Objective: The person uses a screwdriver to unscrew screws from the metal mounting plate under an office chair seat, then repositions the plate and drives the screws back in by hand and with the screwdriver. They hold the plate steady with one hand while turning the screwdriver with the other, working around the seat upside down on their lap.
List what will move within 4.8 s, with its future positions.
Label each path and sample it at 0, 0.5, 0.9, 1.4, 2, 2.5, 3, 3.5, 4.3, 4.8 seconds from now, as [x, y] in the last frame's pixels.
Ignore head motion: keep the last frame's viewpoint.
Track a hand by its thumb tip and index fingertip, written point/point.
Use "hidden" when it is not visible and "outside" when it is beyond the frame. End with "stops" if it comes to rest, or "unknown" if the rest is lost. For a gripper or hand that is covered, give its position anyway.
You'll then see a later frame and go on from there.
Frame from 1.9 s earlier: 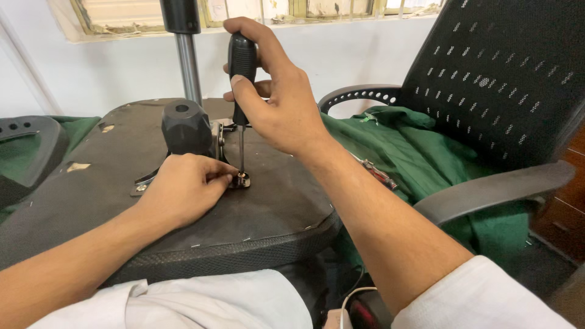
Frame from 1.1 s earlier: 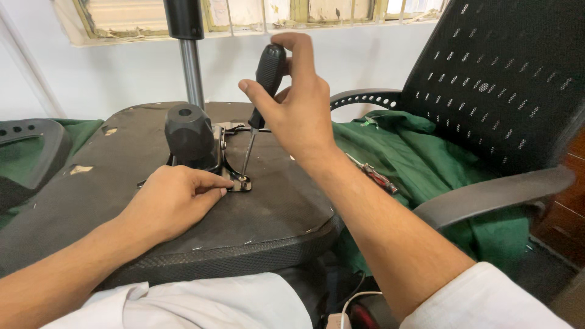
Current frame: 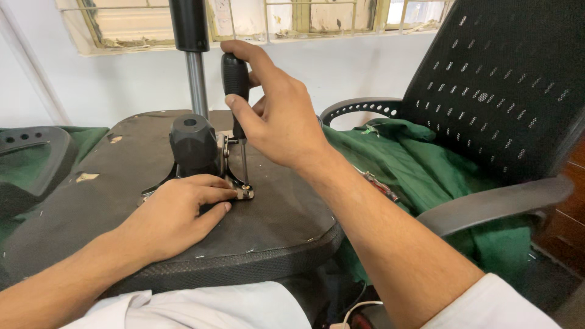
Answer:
black-handled screwdriver: [239, 117] [249, 115] [241, 117] [247, 117] [248, 118] [243, 118] [245, 120] [249, 119] [250, 119] [244, 119]
right hand: [231, 100]/[232, 41] [231, 91]/[235, 37] [232, 112]/[231, 50] [250, 108]/[248, 45] [234, 115]/[243, 52] [222, 111]/[226, 50] [235, 101]/[232, 40] [228, 99]/[239, 43] [232, 100]/[235, 37] [231, 103]/[231, 52]

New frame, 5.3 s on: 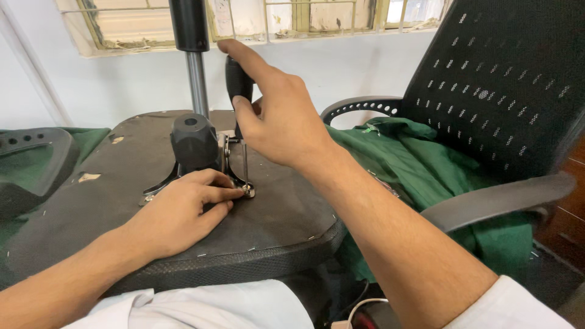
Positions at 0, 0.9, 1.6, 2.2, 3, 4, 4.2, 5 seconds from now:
black-handled screwdriver: [241, 117] [238, 117] [229, 119] [240, 117] [239, 117] [242, 119] [237, 118] [244, 116]
right hand: [243, 102]/[226, 39] [219, 107]/[218, 47] [214, 103]/[205, 44] [229, 96]/[230, 46] [236, 96]/[219, 43] [226, 101]/[227, 43] [243, 106]/[224, 44] [248, 104]/[239, 43]

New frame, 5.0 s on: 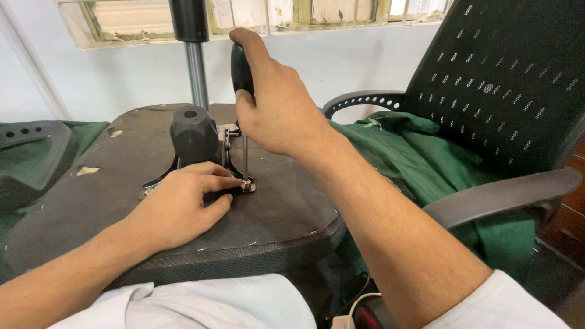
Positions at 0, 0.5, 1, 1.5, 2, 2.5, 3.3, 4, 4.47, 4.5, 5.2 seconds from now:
black-handled screwdriver: [244, 108] [240, 108] [235, 109] [238, 108] [241, 107] [243, 109] [231, 109] [237, 110] stops
right hand: [248, 95]/[239, 32] [228, 101]/[225, 38] [216, 86]/[211, 31] [223, 78]/[216, 21] [243, 83]/[229, 25] [229, 84]/[223, 22] [228, 94]/[216, 35] [227, 81]/[208, 24] [242, 87]/[222, 32] [247, 89]/[226, 35] [232, 81]/[223, 26]

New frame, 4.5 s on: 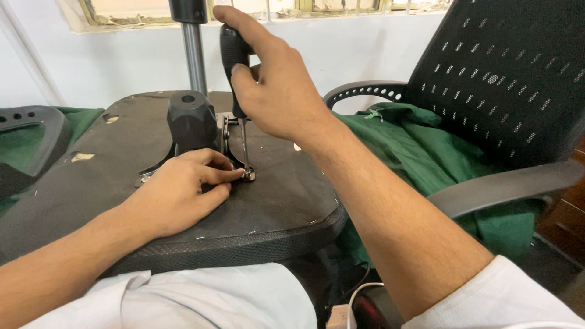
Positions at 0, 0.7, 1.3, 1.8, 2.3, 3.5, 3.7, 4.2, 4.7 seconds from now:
left hand: [224, 191]/[240, 175] [223, 190]/[235, 175] [221, 184]/[222, 178] stops
right hand: [249, 75]/[227, 17] [233, 66]/[224, 7] [226, 61]/[218, 17] [223, 59]/[224, 13] [220, 73]/[225, 26] [242, 54]/[224, 9] [232, 58]/[235, 24] [232, 56]/[232, 19] [233, 61]/[218, 23]

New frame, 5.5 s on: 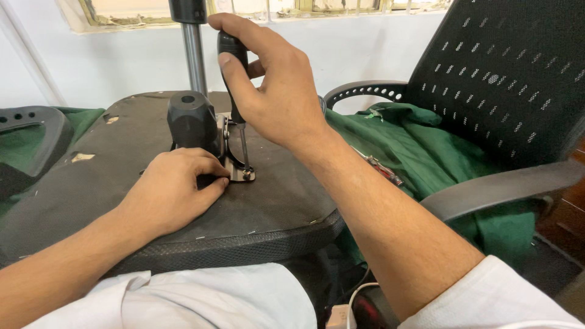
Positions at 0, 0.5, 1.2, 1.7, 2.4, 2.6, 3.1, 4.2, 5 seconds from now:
left hand: [224, 184]/[222, 178] [224, 184]/[221, 178] [224, 183]/[224, 178] [223, 184]/[222, 179] [224, 183]/[222, 177] [224, 183]/[224, 178] [225, 186]/[237, 173] stops
right hand: [224, 57]/[213, 22] [237, 63]/[221, 20] [242, 55]/[223, 13] [220, 68]/[216, 26] [226, 59]/[214, 24] [217, 63]/[209, 25] [230, 60]/[217, 22] [226, 67]/[223, 26] [208, 72]/[215, 29]

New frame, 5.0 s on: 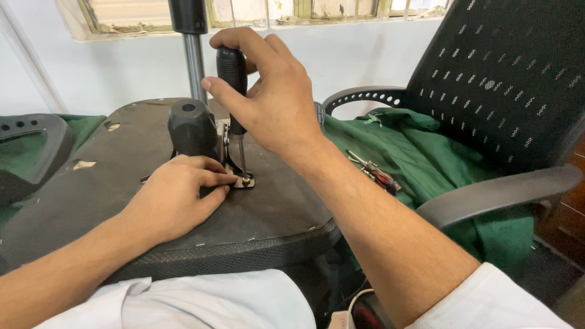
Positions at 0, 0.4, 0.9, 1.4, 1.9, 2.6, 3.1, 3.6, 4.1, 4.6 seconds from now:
right hand: [208, 80]/[215, 39] [210, 76]/[214, 37] [232, 82]/[223, 33] [221, 89]/[223, 44] [222, 87]/[220, 32] [243, 78]/[240, 26] [240, 81]/[225, 32] [218, 86]/[226, 45] [210, 95]/[209, 46] [225, 92]/[211, 40]

